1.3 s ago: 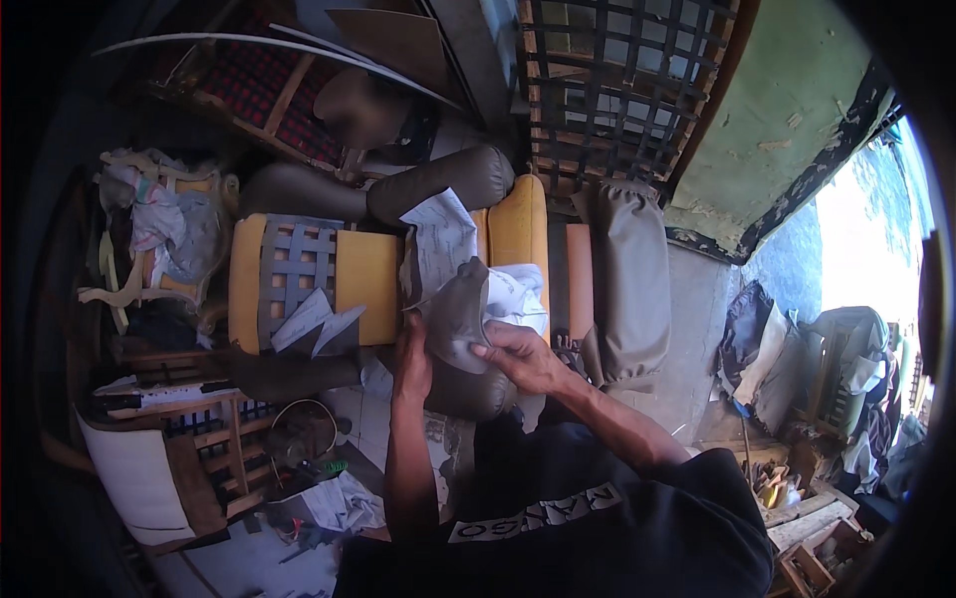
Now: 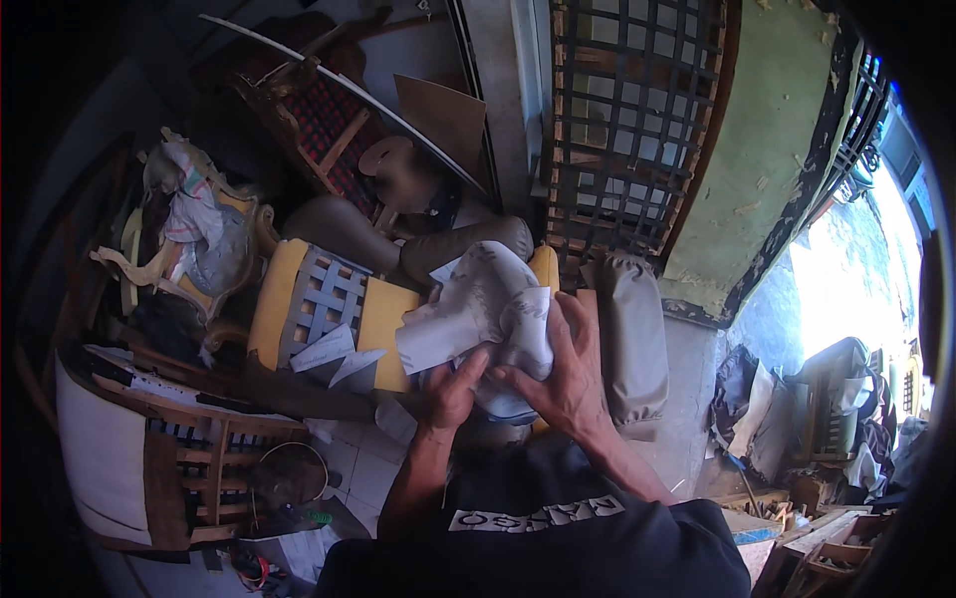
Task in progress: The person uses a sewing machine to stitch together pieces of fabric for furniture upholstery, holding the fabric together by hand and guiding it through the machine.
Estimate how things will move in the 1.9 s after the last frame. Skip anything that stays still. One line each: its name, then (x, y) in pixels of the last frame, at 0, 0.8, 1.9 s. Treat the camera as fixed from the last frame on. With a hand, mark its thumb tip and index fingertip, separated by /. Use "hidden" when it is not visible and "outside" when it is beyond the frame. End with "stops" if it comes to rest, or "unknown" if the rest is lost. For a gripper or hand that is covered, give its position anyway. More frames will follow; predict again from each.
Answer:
left hand: (473, 350)/(470, 313) (486, 341)/(476, 315) (445, 319)/(455, 295)
right hand: (504, 375)/(552, 293) (534, 326)/(519, 284) (528, 325)/(510, 312)

